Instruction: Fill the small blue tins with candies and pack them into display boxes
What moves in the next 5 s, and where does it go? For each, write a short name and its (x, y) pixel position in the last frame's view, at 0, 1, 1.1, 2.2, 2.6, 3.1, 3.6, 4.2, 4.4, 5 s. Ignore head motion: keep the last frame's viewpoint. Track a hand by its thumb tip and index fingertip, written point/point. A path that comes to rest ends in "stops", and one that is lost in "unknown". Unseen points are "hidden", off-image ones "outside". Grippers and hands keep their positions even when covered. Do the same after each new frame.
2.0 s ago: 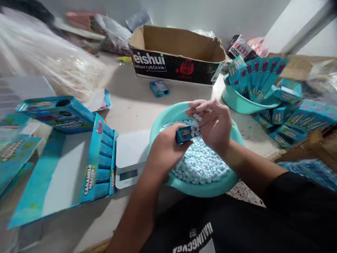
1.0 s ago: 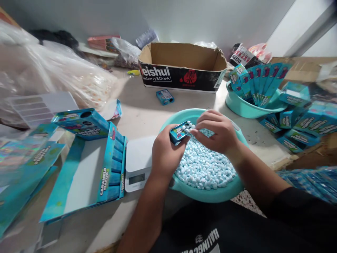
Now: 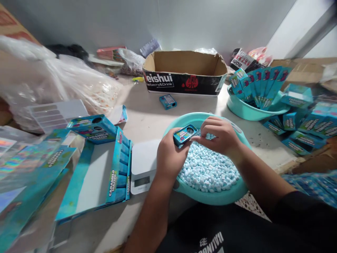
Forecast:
small blue candy tin: (185, 135) (151, 144) stops
small blue candy tin: (168, 102) (167, 104) (168, 105) (179, 127) (181, 129) (184, 131) (183, 130) (184, 131) stops
left hand: (192, 139)/(184, 130) (157, 145)/(146, 140) (154, 148)/(142, 139) (190, 132)/(177, 129) (189, 135)/(178, 131) (191, 136)/(180, 135) (191, 135)/(180, 134) (191, 136)/(182, 133) (192, 137)/(182, 134) (192, 138)/(184, 135)
right hand: (191, 141)/(202, 140) (167, 112)/(172, 100) unknown

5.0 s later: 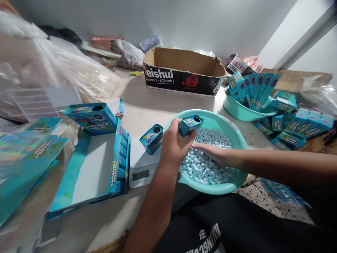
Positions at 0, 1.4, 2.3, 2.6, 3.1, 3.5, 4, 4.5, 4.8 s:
small blue candy tin: (190, 125) (199, 133) (196, 134) (195, 135) (197, 135) (198, 134) (195, 130) (189, 129) (189, 129)
left hand: (194, 132)/(187, 129) (201, 140)/(197, 130) (197, 142)/(197, 132) (198, 141)/(196, 132) (198, 143)/(197, 133) (198, 142)/(196, 132) (198, 137)/(193, 126) (194, 134)/(190, 126) (194, 134)/(189, 125)
right hand: (192, 144)/(185, 153) (221, 105)/(216, 106) (224, 102)/(216, 108) (222, 104)/(215, 108) (222, 103)/(218, 113) (224, 102)/(215, 110) (219, 106)/(201, 112) (198, 121)/(195, 122) (197, 120)/(196, 124)

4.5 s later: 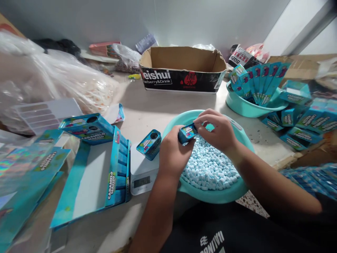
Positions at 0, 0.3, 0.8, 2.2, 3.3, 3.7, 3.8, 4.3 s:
small blue candy tin: (187, 134) (187, 134) (183, 129) (198, 138) (193, 135) (191, 133) stops
left hand: (193, 139)/(188, 130) (193, 139)/(187, 130) (191, 134)/(181, 127) (199, 147)/(197, 134) (198, 142)/(192, 130) (197, 140)/(189, 128) (196, 139)/(187, 127) (195, 139)/(186, 127)
right hand: (195, 125)/(192, 126) (194, 125)/(193, 128) (191, 139)/(189, 129) (212, 102)/(214, 109) (235, 101)/(204, 118) (229, 113)/(203, 121) (221, 117)/(198, 125) (210, 123)/(201, 134)

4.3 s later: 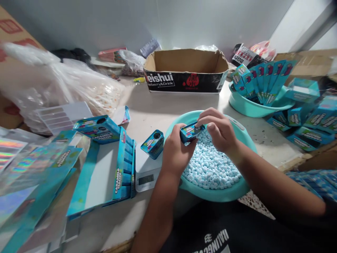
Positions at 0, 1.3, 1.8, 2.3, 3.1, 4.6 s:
small blue candy tin: (153, 144) (159, 138) (175, 135) (193, 131) (191, 136) (192, 136)
small blue candy tin: (191, 132) (202, 107) (147, 145) (147, 148) stops
left hand: (196, 138)/(188, 127) (160, 144)/(146, 125) unknown
right hand: (209, 123)/(201, 133) (207, 103)/(213, 99) (143, 149)/(144, 139) unknown

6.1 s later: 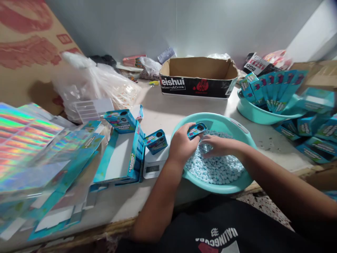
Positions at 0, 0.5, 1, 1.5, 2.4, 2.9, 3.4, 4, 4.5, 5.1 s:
small blue candy tin: (196, 131) (197, 134) (197, 134) (196, 134) (199, 134) (196, 134) (177, 136) (153, 138) (159, 144) (159, 144)
small blue candy tin: (156, 141) (156, 141) (156, 141) (156, 141) (156, 141) (156, 141) (151, 139) (212, 126) stops
left hand: (201, 135)/(197, 124) (201, 138)/(199, 128) (202, 139)/(201, 129) (202, 139)/(200, 129) (201, 140)/(198, 129) (201, 140)/(200, 129) (201, 137)/(197, 133) (159, 135)/(152, 126) (159, 140)/(157, 129) (209, 164)/(210, 168)
right hand: (204, 155)/(199, 146) (212, 148)/(210, 148) (205, 133)/(205, 131) (204, 130)/(203, 130) (179, 120)/(177, 117) (196, 129)/(196, 128) (158, 136)/(153, 132) (213, 127)/(212, 122) (207, 123)/(205, 114) (211, 153)/(207, 153)

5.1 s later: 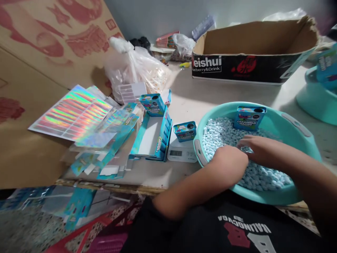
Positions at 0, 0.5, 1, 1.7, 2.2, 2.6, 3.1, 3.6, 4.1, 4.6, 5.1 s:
small blue candy tin: (185, 131) (185, 131) (186, 130) (188, 114) (190, 114) (199, 127) (185, 131) (186, 131) (186, 131) (181, 127) (139, 97)
left hand: (237, 162)/(237, 166) (238, 162)/(237, 166) (184, 134)/(180, 123) (196, 127)/(209, 123) (197, 130)/(210, 126) (189, 132)/(203, 120) (176, 132)/(183, 120) (169, 121)/(175, 111) (180, 126)/(185, 114) (176, 130)/(185, 118) (146, 104)/(152, 93)
right hand: (241, 151)/(236, 150) (245, 156)/(243, 157) unknown

